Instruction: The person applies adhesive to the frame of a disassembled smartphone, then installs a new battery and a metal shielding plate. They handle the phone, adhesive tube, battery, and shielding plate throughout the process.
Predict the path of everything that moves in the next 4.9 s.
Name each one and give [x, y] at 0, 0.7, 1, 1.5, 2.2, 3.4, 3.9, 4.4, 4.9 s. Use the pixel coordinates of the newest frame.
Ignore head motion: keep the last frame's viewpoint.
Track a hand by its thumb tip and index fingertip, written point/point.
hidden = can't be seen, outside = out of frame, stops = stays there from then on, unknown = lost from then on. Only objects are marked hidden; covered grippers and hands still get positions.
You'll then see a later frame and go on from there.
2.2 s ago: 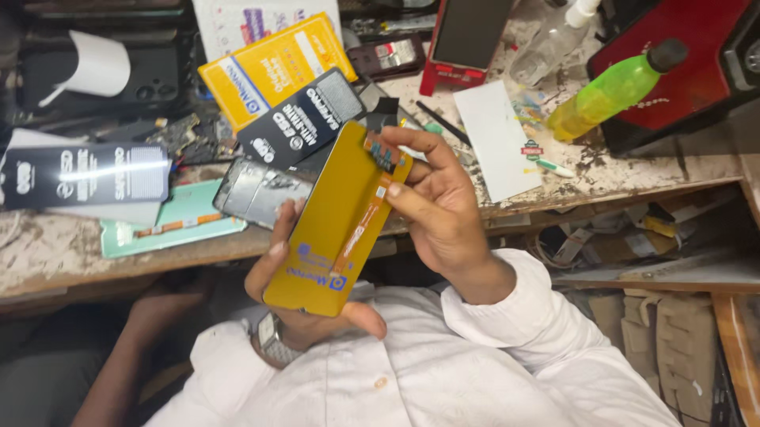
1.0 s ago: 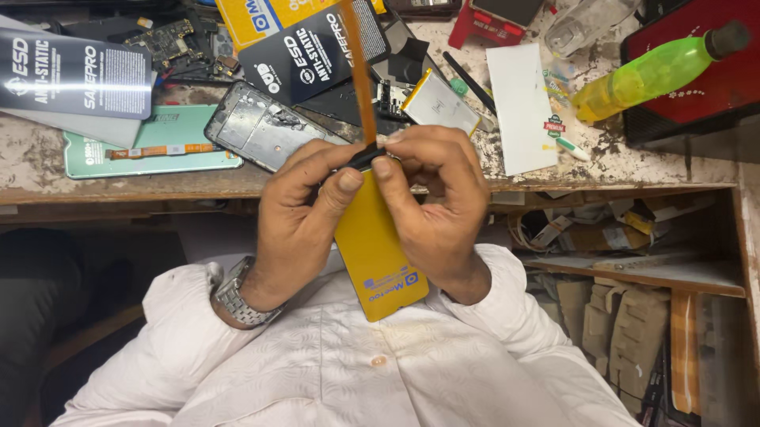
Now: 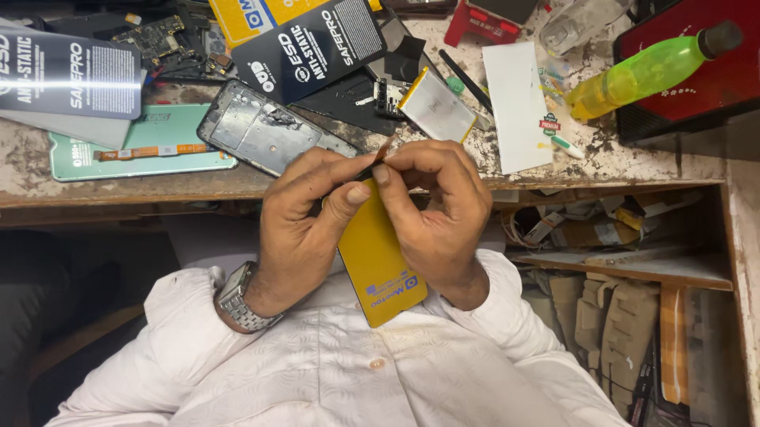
yellow-backed replacement screen: [375, 246] [380, 242] [380, 244] [380, 245] [371, 242] [377, 250] [373, 257] [367, 258] [365, 259]
blue adhesive backing strip: hidden hidden hidden hidden hidden [433, 189] [434, 195] [429, 198] [437, 208]
left hand: [364, 190]/[371, 159] [386, 215]/[383, 161] [381, 218]/[384, 165] [387, 222]/[390, 166] [371, 222]/[389, 156] [382, 237]/[398, 147] [376, 181]/[366, 217] [369, 188]/[367, 214] [367, 192]/[368, 214]
right hand: [383, 170]/[394, 162] [383, 170]/[400, 171] [387, 169]/[422, 161] [392, 169]/[432, 173] [378, 198]/[418, 199] [419, 189]/[399, 178] [423, 206]/[398, 186] [421, 207]/[391, 185] [428, 209]/[389, 190]

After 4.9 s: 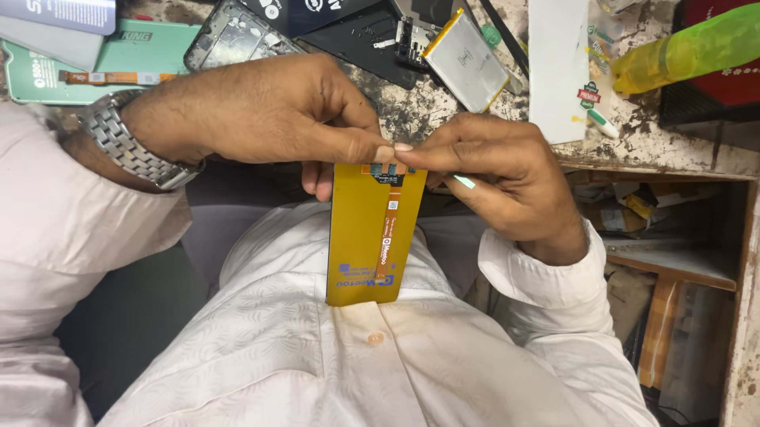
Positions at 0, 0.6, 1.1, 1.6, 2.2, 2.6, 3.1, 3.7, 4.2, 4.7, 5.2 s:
yellow-backed replacement screen: [373, 232] [373, 232] [364, 224] [508, 173] [736, 78] [731, 133] [602, 101] [433, 75] [437, 87] [399, 75] [358, 66]
disassembled smartphone frame: [243, 42] [243, 42] [243, 42] [243, 42] [243, 42] [286, 82] [277, 74] [275, 68] [281, 61] [313, 82] [338, 76]
blue adhesive backing strip: [463, 181] [476, 183] [487, 184] [418, 213] [632, 205] [672, 233] [573, 223] [465, 184] [469, 194] [425, 192] [399, 185]
left hand: [384, 155]/[380, 181] [379, 164]/[382, 176] [351, 148]/[357, 158] [381, 103]/[409, 118] [215, 114]/outside [219, 91]/outside [212, 95]/outside [224, 94]/outside [232, 93]/outside [303, 110]/outside [310, 120]/outside
right hand: [451, 181]/[409, 155] [430, 179]/[401, 174] [479, 175]/[483, 163] [410, 201]/[525, 76] [592, 183]/[700, 78] [642, 214]/[729, 78] [542, 208]/[607, 102] [444, 175]/[477, 74] [446, 187]/[479, 81] [404, 173]/[429, 86] [380, 174]/[398, 87]

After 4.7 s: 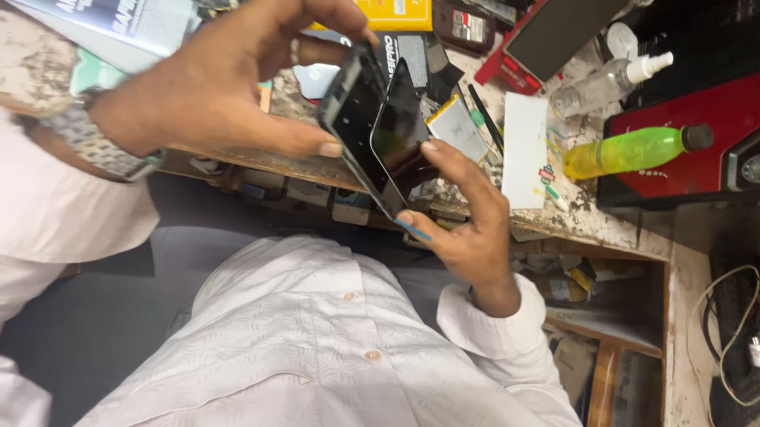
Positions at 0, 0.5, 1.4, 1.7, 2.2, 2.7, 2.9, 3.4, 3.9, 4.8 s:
yellow-backed replacement screen: [404, 136] [378, 124] [381, 133] [391, 130] [360, 122] [371, 128] hidden hidden hidden hidden
disassembled smartphone frame: [360, 128] [367, 128] [372, 138] [388, 133] [362, 125] [378, 123] [372, 108] [338, 132] [355, 151] [369, 150]
blue adhesive backing strip: [413, 230] [392, 222] [376, 221] [386, 210] [446, 192] [448, 198] hidden hidden hidden [363, 185]
left hand: [336, 148]/[363, 34] [337, 157]/[367, 34] [343, 157]/[356, 39] [361, 133]/[373, 33] [304, 107]/[307, 35] [308, 110]/[305, 38] [289, 67]/[308, 33] [312, 94]/[336, 99] [337, 125]/[363, 124] [357, 134]/[382, 135]
right hand: [396, 214]/[427, 148] [376, 212]/[402, 145] [365, 205]/[400, 144] [383, 191]/[409, 144] [437, 178]/[440, 146] [442, 179]/[458, 161] [426, 198]/[429, 200] [383, 192]/[392, 171] [358, 170]/[361, 157] [368, 181]/[377, 154]

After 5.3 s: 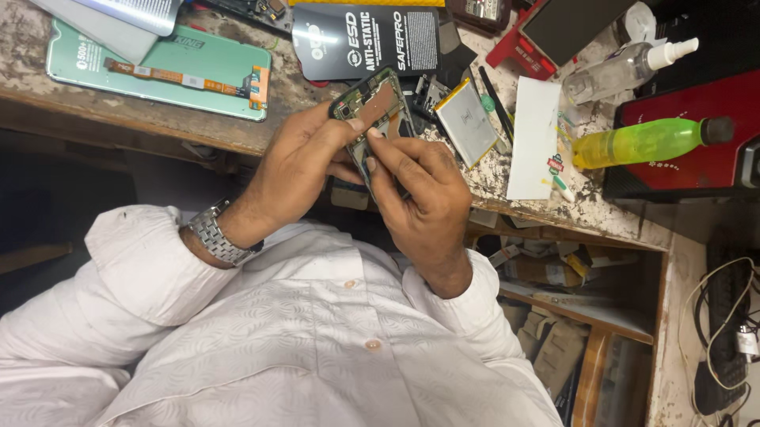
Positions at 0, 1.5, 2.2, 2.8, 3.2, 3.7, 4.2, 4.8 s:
disassembled smartphone frame: [378, 133] [366, 106] [369, 98] [370, 100] [377, 122] [370, 133] [349, 150] [361, 144]
left hand: [349, 122]/[379, 118] [309, 110]/[326, 104] [300, 87]/[324, 72] [319, 97]/[343, 79] [337, 120]/[358, 106] [336, 136]/[348, 124] [312, 143]/[332, 123] [319, 116]/[342, 112]
right hand: [371, 161]/[374, 132] [373, 181]/[386, 181] [391, 189]/[410, 176] [404, 167]/[451, 125] [376, 152]/[413, 98] [363, 152]/[380, 114] [350, 171]/[368, 130] [471, 147]/[484, 115]

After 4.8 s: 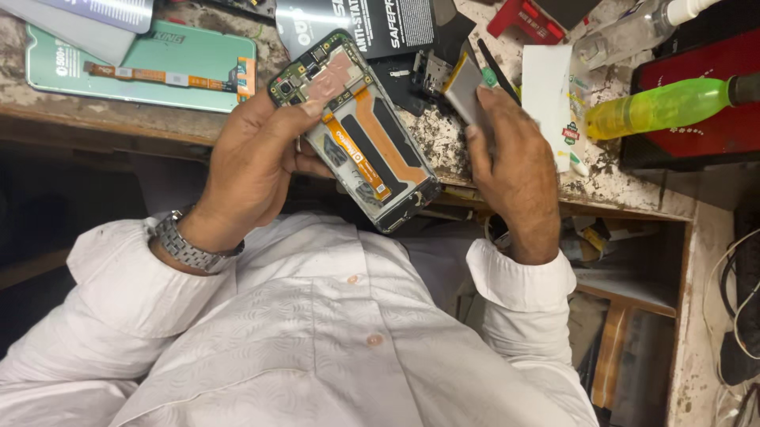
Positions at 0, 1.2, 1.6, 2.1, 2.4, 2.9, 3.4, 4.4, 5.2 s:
disassembled smartphone frame: [354, 130] [364, 126] [361, 120] [361, 124] [364, 126] [365, 130] [368, 137] [382, 159] [355, 122]
silver phone battery: [468, 90] [378, 155] [379, 152] [372, 149] [379, 150] [376, 156] [372, 165] [378, 188] [385, 148]
left hand: [306, 104]/[332, 97] [325, 101]/[345, 101] [349, 138]/[350, 90] [348, 137]/[350, 95] [348, 138]/[354, 90] [351, 143]/[358, 98] [365, 155]/[366, 103] [367, 173]/[376, 117] [332, 143]/[342, 109]
right hand: [475, 125]/[487, 88] [419, 147]/[420, 119] [412, 153]/[421, 132] [408, 147]/[423, 126] [434, 137]/[425, 116] [416, 149]/[413, 137] [410, 152]/[414, 124] [376, 142]/[398, 82] [386, 166]/[387, 132]

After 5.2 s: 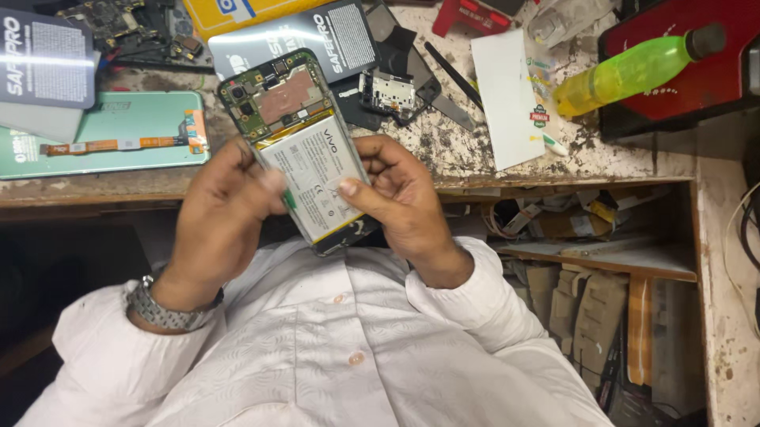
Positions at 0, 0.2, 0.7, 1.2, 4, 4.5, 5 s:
disassembled smartphone frame: [303, 149] [286, 150] [295, 141] [305, 156] [274, 151] [236, 102] [238, 114]
silver phone battery: [315, 178] [301, 177] [307, 165] [310, 182] [278, 151] [259, 130] [256, 138]
left hand: [281, 175]/[288, 140] [286, 178]/[282, 141] [289, 164]/[287, 126] [289, 173]/[297, 142] [256, 158]/[246, 129] [226, 122]/[221, 99] [225, 127]/[221, 97]
right hand: [344, 186]/[340, 152] [332, 187]/[331, 155] [339, 174]/[337, 167] [345, 121]/[350, 83] [646, 201]/[660, 192] [577, 193]/[585, 186] [385, 106]/[417, 66]

